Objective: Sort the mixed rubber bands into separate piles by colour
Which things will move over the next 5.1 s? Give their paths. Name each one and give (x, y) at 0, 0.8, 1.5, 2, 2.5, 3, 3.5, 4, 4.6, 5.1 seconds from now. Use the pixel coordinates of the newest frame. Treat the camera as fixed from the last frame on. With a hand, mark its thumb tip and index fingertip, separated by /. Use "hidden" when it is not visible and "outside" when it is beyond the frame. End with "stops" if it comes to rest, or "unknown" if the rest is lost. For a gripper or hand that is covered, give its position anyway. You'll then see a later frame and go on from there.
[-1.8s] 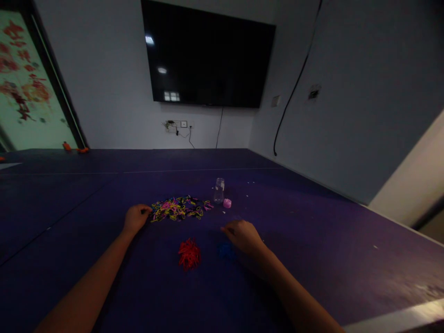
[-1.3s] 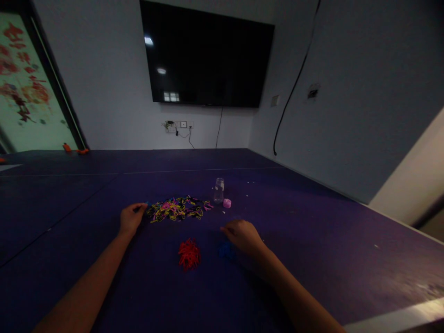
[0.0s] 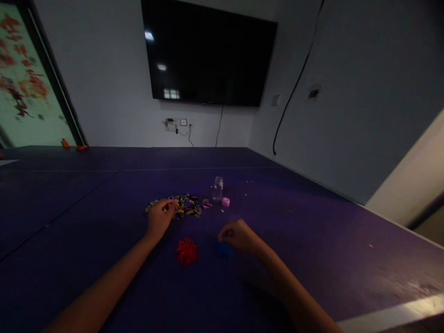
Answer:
left hand: (176, 202)/(177, 203) (143, 204)/(147, 201) (144, 209)/(151, 202) (149, 206)/(153, 204) (144, 209)/(152, 203) (151, 205)/(153, 202) (151, 207)/(156, 204) (161, 206)/(167, 199) (198, 241)/(208, 238) (201, 249)/(211, 246)
right hand: (221, 240)/(218, 241) (227, 263)/(226, 244) (219, 230)/(222, 233) (219, 231)/(222, 235) (219, 231)/(222, 236) (218, 232)/(222, 236) (218, 232)/(222, 237) (218, 230)/(214, 224) (210, 238)/(198, 235) (211, 239)/(200, 237)

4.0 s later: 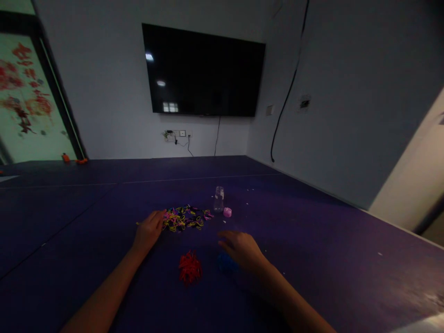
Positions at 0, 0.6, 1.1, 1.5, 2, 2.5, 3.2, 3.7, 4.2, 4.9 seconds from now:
blue rubber band: hidden (208, 243) (214, 249) (219, 254) (222, 258) hidden hidden hidden hidden hidden
left hand: (162, 219)/(168, 211) (201, 256)/(211, 253) (205, 265)/(215, 261) (180, 225)/(185, 218) (165, 222)/(166, 224) (166, 221)/(167, 223) (149, 218)/(148, 213) (154, 220)/(158, 218) (152, 219)/(159, 214) (156, 216)/(156, 213)
right hand: (221, 243)/(216, 236) (213, 252)/(201, 249) (214, 253)/(203, 252) (220, 253)/(221, 254) (225, 257)/(228, 257) (221, 247)/(228, 254) stops

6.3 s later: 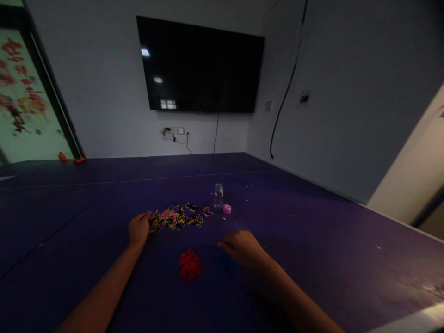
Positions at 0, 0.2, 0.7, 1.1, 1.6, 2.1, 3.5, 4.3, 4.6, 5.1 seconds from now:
blue rubber band: hidden hidden hidden hidden hidden hidden hidden (199, 236) (205, 242) (217, 245)
left hand: (149, 213)/(153, 218) (150, 212)/(153, 216) (152, 215)/(152, 216) (152, 215)/(151, 217) (163, 219)/(165, 219) (162, 220)/(164, 220) (162, 217)/(162, 219) (195, 246)/(198, 247) (202, 256)/(203, 256) (192, 236)/(198, 233)
right hand: (220, 244)/(226, 250) (220, 244)/(226, 250) (220, 244)/(226, 250) (220, 244)/(227, 251) (220, 244)/(226, 251) (220, 244)/(226, 251) (220, 244)/(226, 250) (207, 246)/(198, 231) (209, 247)/(201, 239) (218, 244)/(218, 249)

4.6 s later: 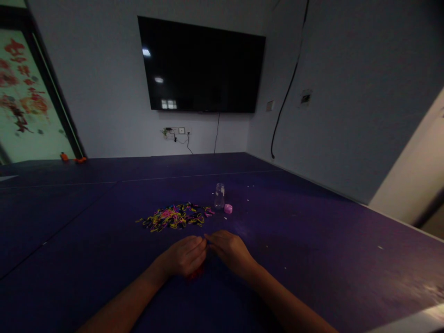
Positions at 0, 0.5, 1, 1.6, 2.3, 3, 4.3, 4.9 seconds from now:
blue rubber band: (207, 241) (218, 244) (224, 253) hidden hidden hidden hidden hidden
left hand: (203, 255)/(205, 256) (193, 235)/(199, 233) (155, 215)/(157, 215) (159, 219)/(161, 219) (152, 216)/(154, 216) (152, 215)/(154, 211) (154, 217)/(156, 216) (154, 214)/(157, 209)
right hand: (210, 246)/(202, 239) (219, 243)/(219, 248) (231, 255)/(228, 259) (219, 241)/(227, 251) stops

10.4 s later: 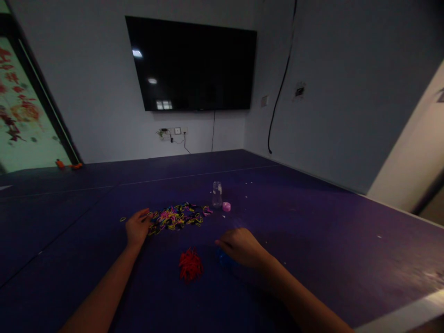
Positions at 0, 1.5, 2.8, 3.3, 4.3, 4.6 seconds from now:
left hand: (152, 215)/(151, 210) (149, 218)/(150, 209) (151, 221)/(158, 216) (150, 217)/(155, 213) (151, 220)/(158, 215) (150, 216)/(156, 211)

